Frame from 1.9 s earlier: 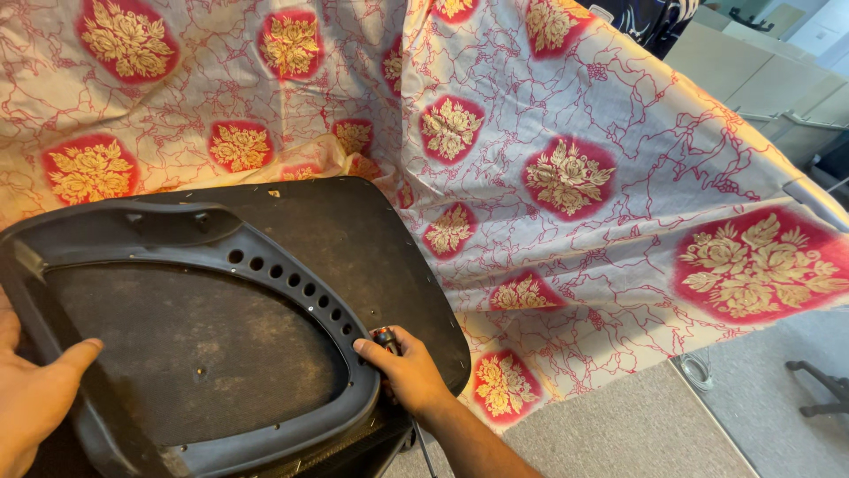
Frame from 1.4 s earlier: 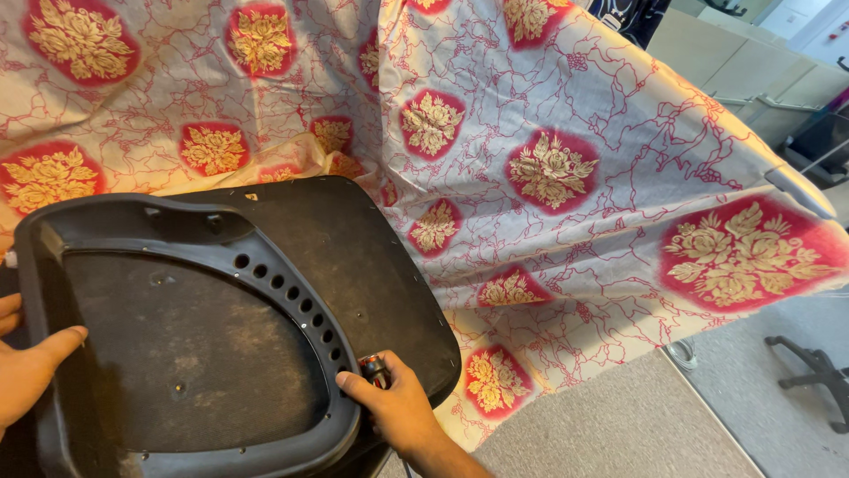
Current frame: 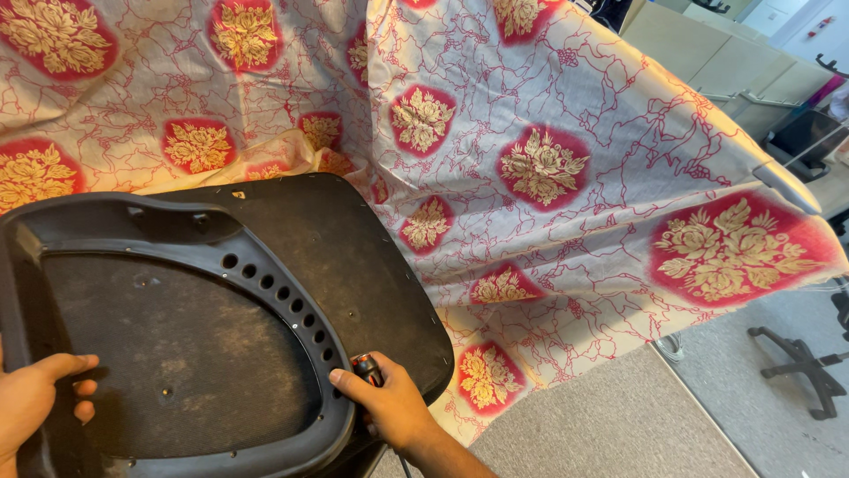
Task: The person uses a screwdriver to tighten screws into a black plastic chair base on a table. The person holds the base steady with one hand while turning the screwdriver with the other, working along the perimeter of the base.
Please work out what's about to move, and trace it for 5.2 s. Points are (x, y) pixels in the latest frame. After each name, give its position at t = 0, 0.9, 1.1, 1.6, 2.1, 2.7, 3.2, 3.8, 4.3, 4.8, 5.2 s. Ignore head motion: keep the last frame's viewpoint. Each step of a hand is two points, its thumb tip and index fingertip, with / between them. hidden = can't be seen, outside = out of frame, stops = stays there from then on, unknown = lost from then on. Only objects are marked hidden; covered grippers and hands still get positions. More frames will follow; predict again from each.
black plastic chair armrest frame: (179, 343) (179, 342) (183, 334) (182, 333) (201, 333) (195, 335) (207, 331) (228, 320) (231, 317) (233, 320) (228, 310)
screwdriver with dark red and black handle: (370, 378) (370, 379) (361, 392) (356, 367) (328, 401) (335, 373) (317, 393) (301, 394) (302, 394) (312, 382) (348, 288)
left hand: (85, 356)/(89, 365) (80, 362)/(46, 334) (93, 339)/(77, 308) (78, 364)/(35, 330) (106, 309)/(95, 260) (306, 398)/(275, 353) (284, 432)/(280, 370) (259, 429)/(252, 390) (274, 420)/(262, 403) (284, 408)/(268, 397) (255, 377)/(266, 381)
right hand: (335, 375)/(347, 379) (333, 382)/(348, 389) (325, 394)/(341, 395) (315, 365)/(333, 362) (280, 418)/(318, 394) (295, 365)/(304, 347) (278, 406)/(303, 367) (267, 409)/(284, 380) (270, 407)/(286, 380) (281, 389)/(285, 363) (344, 284)/(353, 241)

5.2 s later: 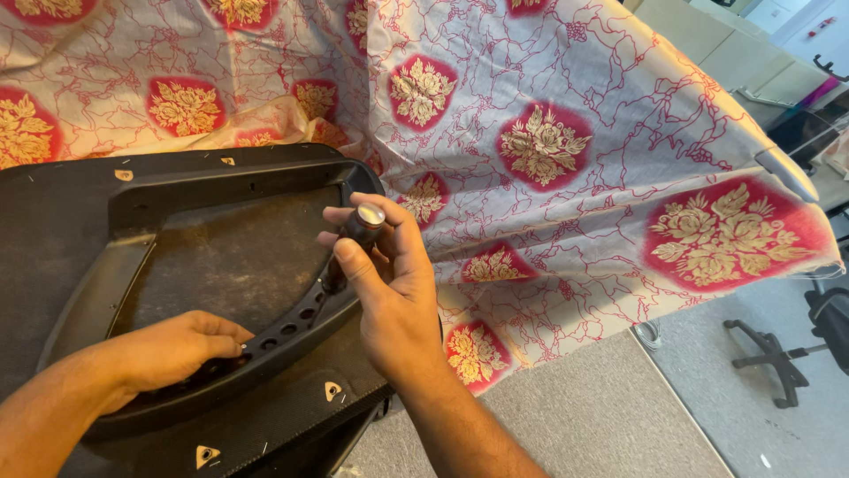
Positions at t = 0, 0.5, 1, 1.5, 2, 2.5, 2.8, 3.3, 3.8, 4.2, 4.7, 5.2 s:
screwdriver with dark red and black handle: (348, 255) (270, 265) (270, 269) (271, 269) (257, 269) (261, 263) (257, 266) (255, 269) (258, 266) (263, 265) (247, 272) (260, 268)
left hand: (245, 347)/(256, 352) (246, 346)/(248, 347) (245, 345)/(246, 343) (246, 343)/(248, 346) (246, 345)/(247, 348) (245, 347)/(247, 349) (244, 346)/(246, 350) (245, 346)/(245, 349) stops
right hand: (344, 251)/(355, 208) (260, 247)/(276, 201) (253, 252)/(280, 207) (246, 253)/(284, 214) (243, 255)/(254, 193) (243, 254)/(258, 190) (249, 256)/(256, 189) (243, 250)/(245, 189) (240, 248)/(253, 195) (248, 246)/(263, 192) (226, 261)/(244, 200) (252, 246)/(263, 188)

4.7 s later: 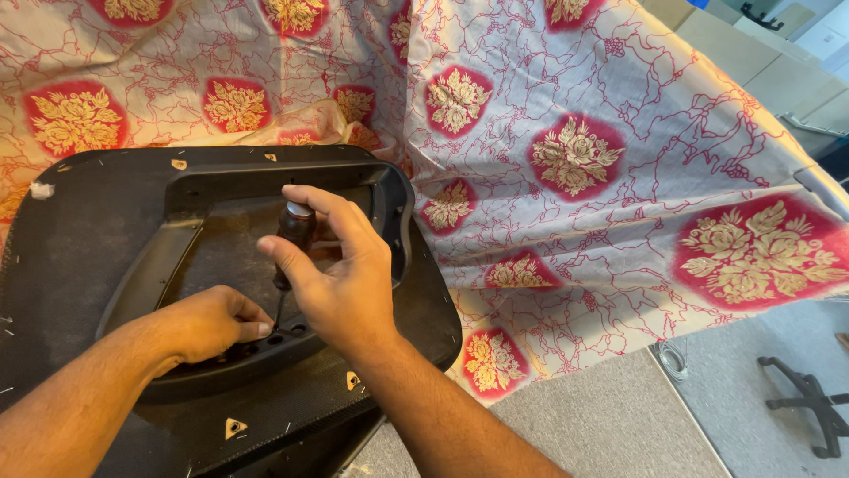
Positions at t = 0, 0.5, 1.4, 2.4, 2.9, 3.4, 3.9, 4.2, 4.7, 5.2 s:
right hand: (272, 246)/(293, 191) (296, 233)/(310, 181) (294, 230)/(303, 177) (279, 235)/(303, 190) (295, 235)/(314, 186) (294, 241)/(309, 184) (286, 249)/(310, 188) (291, 252)/(315, 192) (287, 255)/(313, 196) (305, 250)/(324, 197)

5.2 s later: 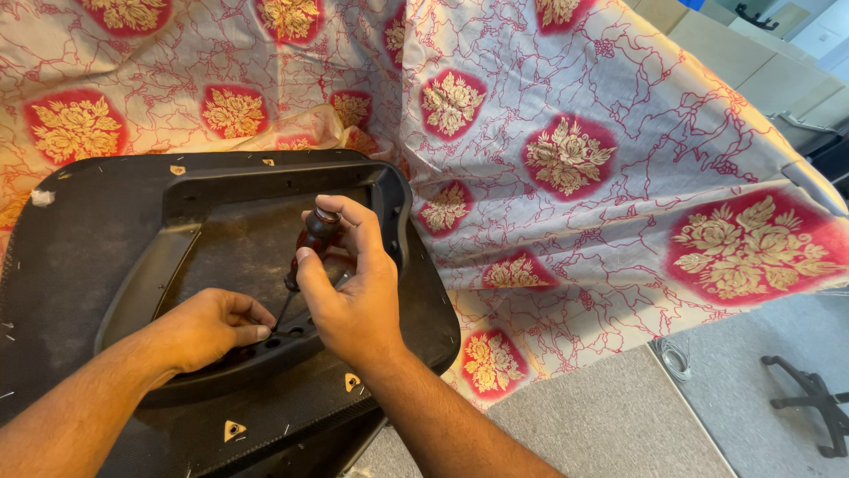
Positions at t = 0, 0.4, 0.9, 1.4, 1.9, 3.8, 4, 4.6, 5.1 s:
black plastic chair armrest frame: (260, 275) (260, 277) (259, 274) (261, 272) (262, 269) (257, 277) (261, 278) (243, 293) (239, 293)
screwdriver with dark red and black handle: (302, 262) (301, 263) (302, 260) (388, 245) (369, 279) (353, 340) (352, 341) (303, 396) (345, 297)
right hand: (304, 254)/(322, 201) (285, 253)/(317, 202) (289, 247)/(319, 201) (365, 228)/(387, 189) (344, 261)/(357, 229) (313, 358)/(336, 310) (313, 357)/(337, 312) (274, 419)/(291, 360) (348, 268)/(351, 232)

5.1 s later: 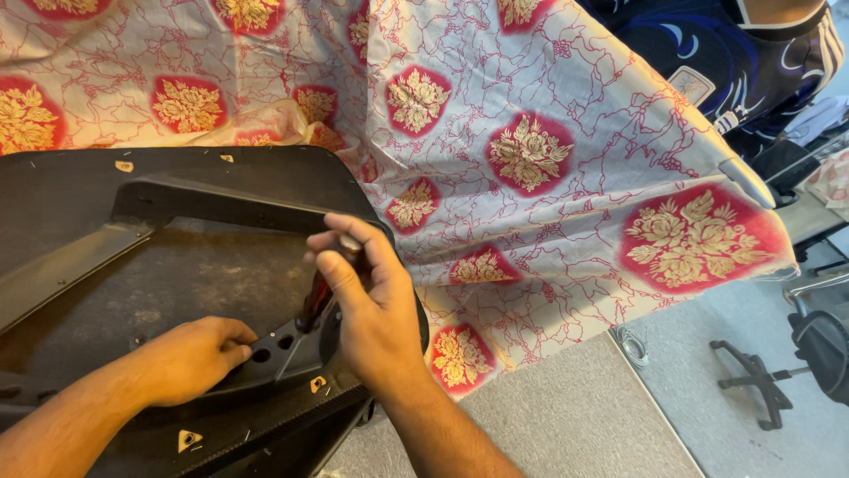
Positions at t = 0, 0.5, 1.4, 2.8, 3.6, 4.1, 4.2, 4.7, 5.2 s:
screwdriver with dark red and black handle: (320, 292) (311, 283) (303, 284) (290, 274) stops
left hand: (250, 353)/(248, 344) (264, 345)/(266, 341) (266, 346)/(265, 343) (266, 347)/(264, 350) stops
right hand: (323, 263)/(325, 227) (309, 260)/(321, 227) (286, 263)/(319, 227) (279, 251)/(297, 212) (282, 251)/(293, 207) (273, 260)/(300, 211) (272, 254)/(297, 210) (284, 255)/(301, 207) (280, 263)/(297, 213)

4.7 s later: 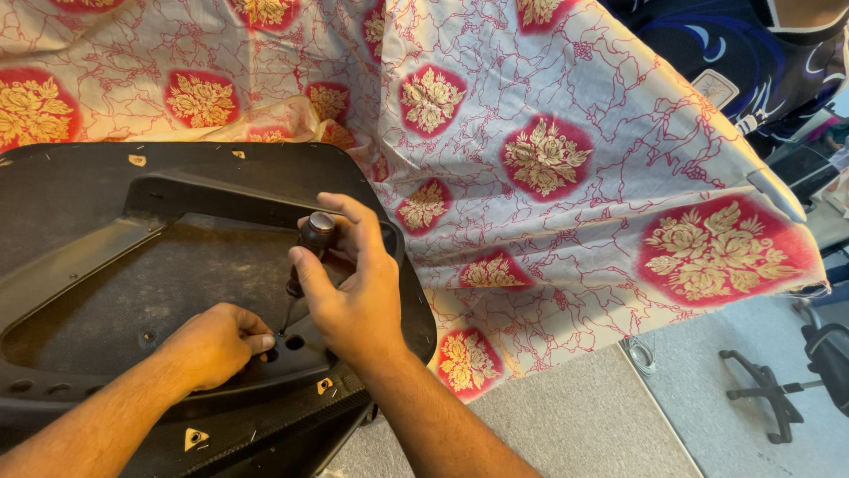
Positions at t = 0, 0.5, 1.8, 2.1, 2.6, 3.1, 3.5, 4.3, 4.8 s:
screwdriver with dark red and black handle: (302, 268) (301, 272) (305, 269) (303, 268) (301, 269) (307, 268) (308, 271) (332, 255) (361, 290)
left hand: (272, 343)/(267, 347) (272, 341)/(268, 348) (272, 339)/(266, 346) (271, 339)/(263, 347) (271, 338)/(263, 349) (271, 339)/(264, 347) (272, 340)/(268, 340) (273, 337)/(274, 329) (277, 331)/(272, 327)
right hand: (295, 253)/(313, 204) (291, 260)/(309, 210) (298, 251)/(308, 204) (290, 250)/(309, 202) (283, 251)/(307, 208) (299, 251)/(319, 202) (303, 256)/(324, 206) (336, 244)/(362, 195) (331, 302)/(361, 259)

